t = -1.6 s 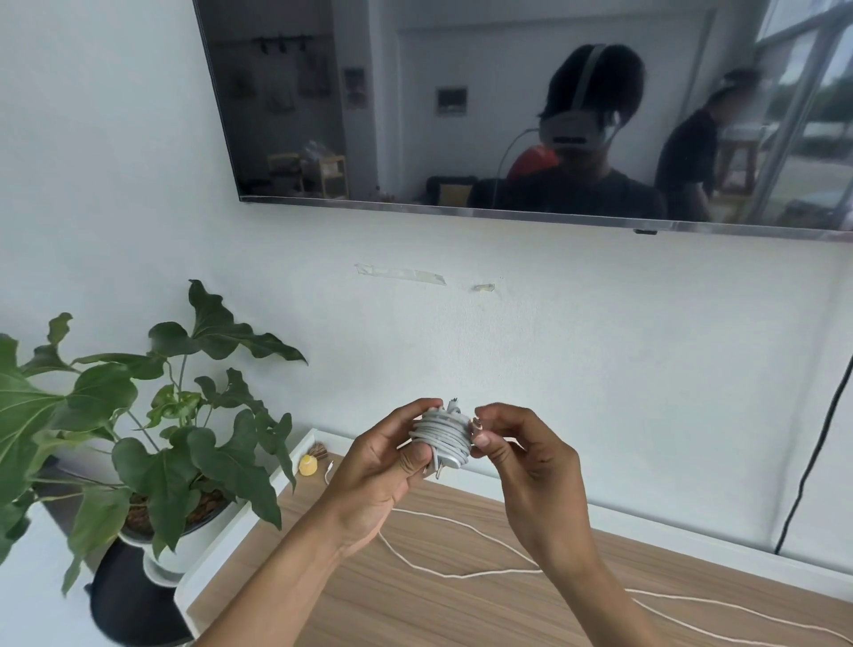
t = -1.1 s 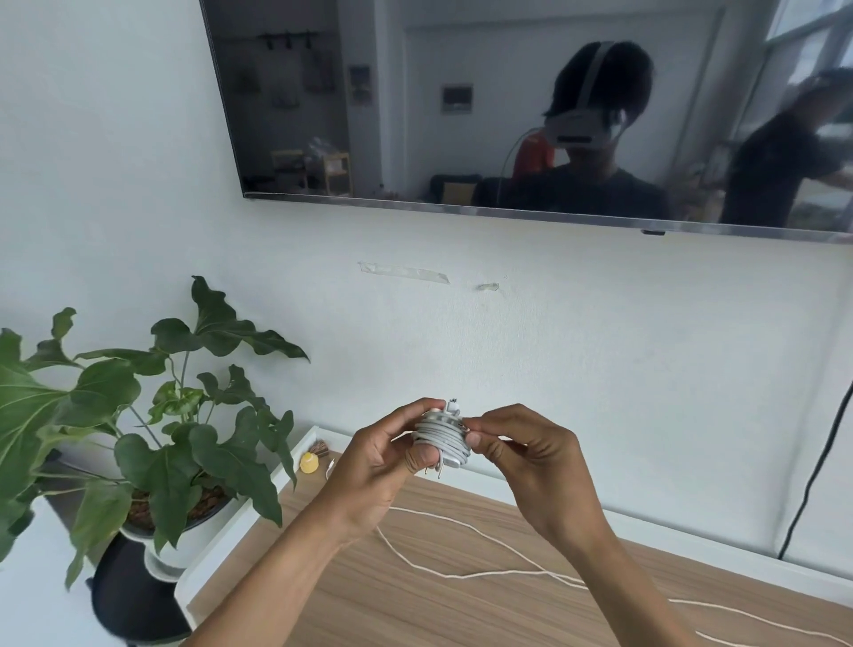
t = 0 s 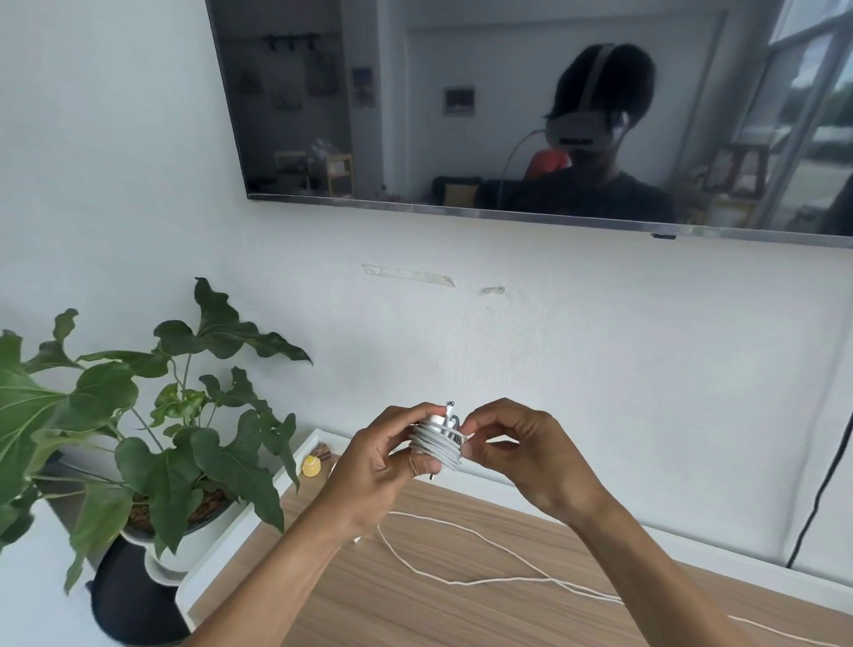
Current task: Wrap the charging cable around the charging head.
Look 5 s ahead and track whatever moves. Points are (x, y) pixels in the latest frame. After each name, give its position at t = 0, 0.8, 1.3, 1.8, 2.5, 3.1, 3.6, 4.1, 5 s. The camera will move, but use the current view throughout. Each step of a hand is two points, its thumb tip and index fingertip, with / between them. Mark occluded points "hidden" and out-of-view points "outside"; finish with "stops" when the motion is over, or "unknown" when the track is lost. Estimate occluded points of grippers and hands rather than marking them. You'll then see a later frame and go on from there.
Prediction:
small white charger with coiled cable: (439, 440) (442, 439) (447, 455) (442, 466) (446, 458) (445, 458) (432, 460) stops
left hand: (444, 464)/(449, 411) (447, 454)/(444, 413) (451, 480)/(454, 427) (450, 490)/(455, 439) (448, 468)/(443, 431) (456, 475)/(443, 436) (445, 469)/(429, 437) (442, 479)/(427, 433) (437, 481)/(426, 435)
right hand: (463, 450)/(461, 439) (476, 447)/(463, 437) (468, 478)/(470, 459) (468, 475)/(469, 471) (469, 453)/(467, 453) (470, 465)/(471, 455) (452, 472)/(449, 450) (451, 466)/(448, 445) (435, 489)/(453, 438)

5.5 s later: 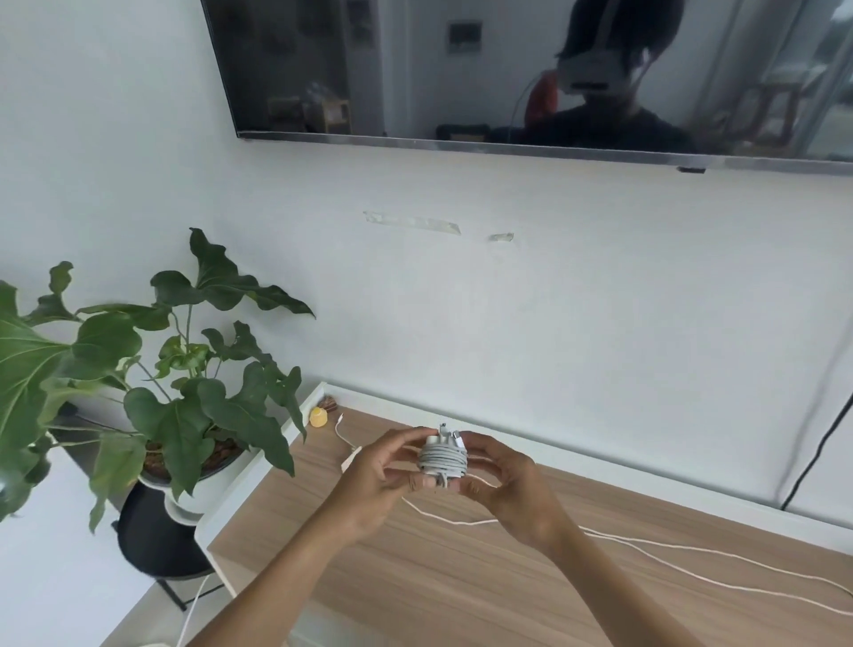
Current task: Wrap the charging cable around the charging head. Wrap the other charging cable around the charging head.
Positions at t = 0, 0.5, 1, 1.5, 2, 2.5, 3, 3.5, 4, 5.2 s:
small white charger with coiled cable: (444, 456) (433, 541) (436, 570) (434, 566) (434, 567) (434, 567) (434, 567) (434, 567) (434, 567) hidden
square white charging head: (350, 460) (350, 460) (350, 460) (350, 460) (350, 460) (362, 452) (366, 449) (473, 375) (751, 351) (765, 487)
long white charging cable: (600, 535) (600, 535) (600, 535) (600, 535) (600, 535) (600, 535) (600, 535) (503, 409) outside hidden
left hand: (434, 481)/(433, 434) (426, 564)/(427, 519) (429, 587)/(429, 549) (424, 572)/(422, 539) (416, 504)/(416, 505) (371, 470)/(351, 447) (373, 467)/(357, 458) (474, 386)/(465, 376) (722, 345)/(723, 321) (723, 466)/(712, 439)
right hand: (450, 488)/(451, 442) (446, 559)/(437, 524) (447, 588)/(439, 554) (478, 561)/(463, 546) (454, 513)/(441, 517) (400, 461)/(398, 459) (393, 462)/(395, 458) (494, 411)/(483, 419) (737, 428)/(721, 453) outside/(834, 494)

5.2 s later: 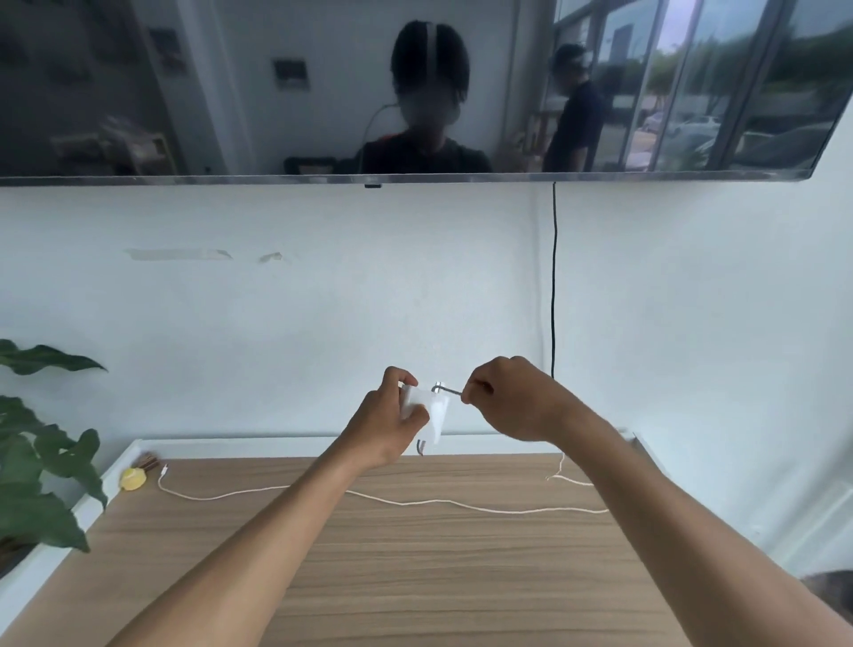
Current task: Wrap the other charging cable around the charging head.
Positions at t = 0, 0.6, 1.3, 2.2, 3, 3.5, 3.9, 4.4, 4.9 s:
square white charging head: (426, 411) (437, 389) (435, 418) (441, 457) (421, 485) (436, 452) (457, 454) (460, 493) (436, 485)
long white charging cable: (493, 510) (438, 466) (448, 473) (442, 500) (446, 502) (439, 477) (455, 485) (471, 522) (455, 509)
left hand: (420, 406)/(414, 388) (427, 378)/(422, 371) (437, 400)/(433, 403) (449, 435)/(452, 443) (433, 477)/(411, 467) (442, 436)/(438, 448) (458, 432)/(460, 446) (466, 478)/(466, 469) (447, 478)/(434, 462)
right hand: (476, 384)/(467, 403) (448, 474)/(439, 494) (463, 477)/(457, 496) (452, 492)/(450, 513) (459, 456)/(462, 482) (454, 496)/(435, 513) (463, 498)/(450, 517) (479, 470)/(479, 490) (474, 451)/(469, 466)

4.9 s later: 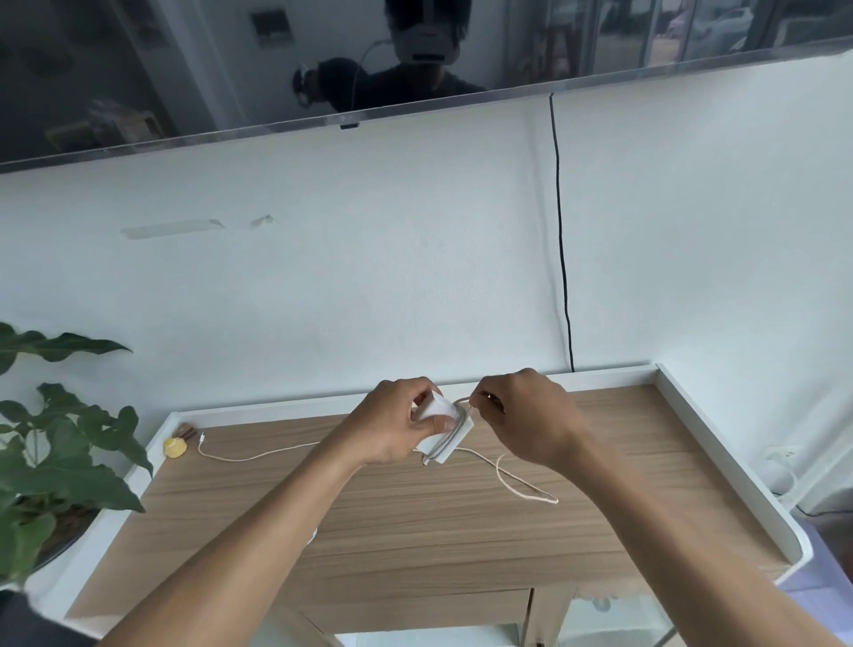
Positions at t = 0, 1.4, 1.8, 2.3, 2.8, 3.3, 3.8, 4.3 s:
square white charging head: (443, 427) (455, 458) (444, 450) (448, 404) (469, 358) (486, 403) (455, 410) (463, 346)
long white charging cable: (473, 451) (463, 463) (453, 452) (461, 419) (477, 382) (485, 405) (460, 413) (475, 346)
left hand: (455, 420)/(441, 406) (466, 446)/(469, 437) (458, 441)/(445, 431) (450, 386)/(444, 404) (461, 339)/(470, 355) (488, 375)/(498, 378) (466, 399)/(450, 385) (475, 330)/(459, 322)
right hand: (478, 392)/(475, 407) (480, 422)/(483, 447) (479, 406)/(482, 426) (483, 431)/(496, 462) (486, 418)/(466, 430) (509, 410)/(512, 430) (496, 358)/(514, 387) (497, 328)/(512, 354)

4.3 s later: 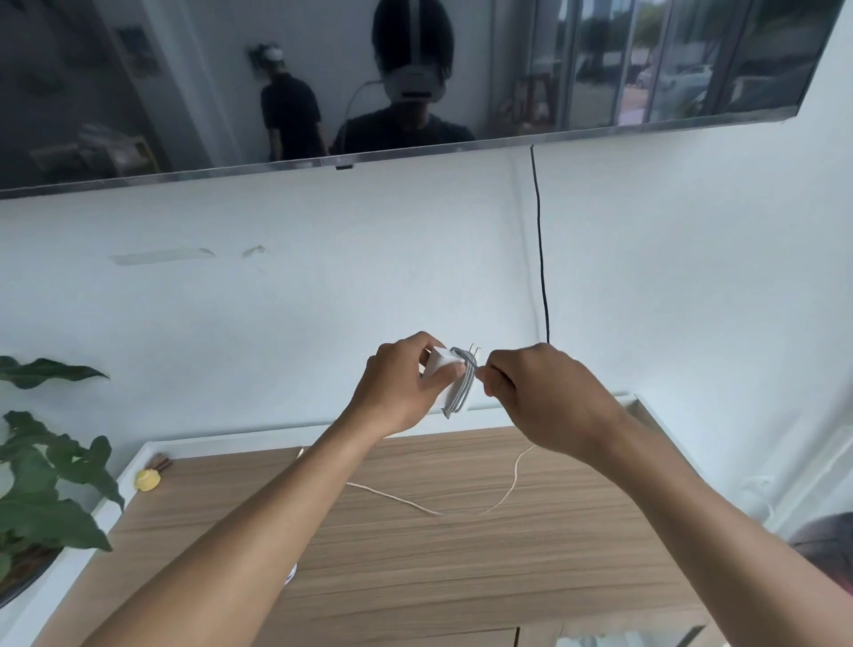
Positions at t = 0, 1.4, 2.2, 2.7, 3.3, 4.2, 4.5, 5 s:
square white charging head: (450, 379) (488, 391) (443, 416) (448, 367) (480, 445) (448, 425) (448, 413) (482, 411)
long white charging cable: (462, 380) (485, 392) (451, 417) (450, 370) (477, 444) (456, 426) (455, 413) (481, 412)
left hand: (461, 363)/(447, 355) (474, 362)/(482, 382) (447, 397)/(439, 393) (434, 348)/(439, 364) (475, 414)/(486, 412) (452, 405)/(439, 411) (444, 393)/(439, 408) (468, 386)/(473, 396)
right hand: (483, 363)/(498, 388) (486, 431)/(478, 454) (486, 389)/(480, 406) (462, 439)/(444, 454) (502, 417)/(492, 435) (474, 416)/(474, 440) (464, 446)/(445, 458) (468, 459)/(451, 472)

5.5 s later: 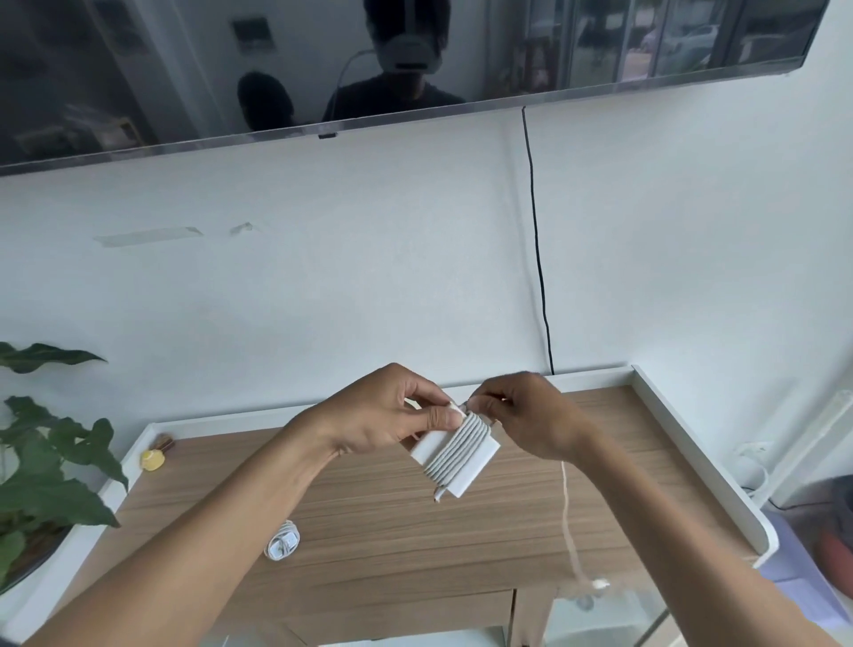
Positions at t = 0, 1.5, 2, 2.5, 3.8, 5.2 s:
square white charging head: (456, 451) (455, 377) (468, 452) (447, 461) (455, 403) (436, 446)
long white charging cable: (457, 451) (452, 378) (469, 452) (449, 461) (450, 403) (435, 446)
left hand: (462, 417)/(463, 417) (435, 357)/(441, 372) (462, 421)/(463, 417) (443, 434)/(436, 435) (425, 387)/(430, 386) (429, 416)/(422, 400)
right hand: (477, 398)/(469, 417) (452, 435)/(434, 443) (474, 417)/(462, 428) (462, 398)/(460, 418) (450, 491)/(428, 492) (449, 407)/(471, 443)

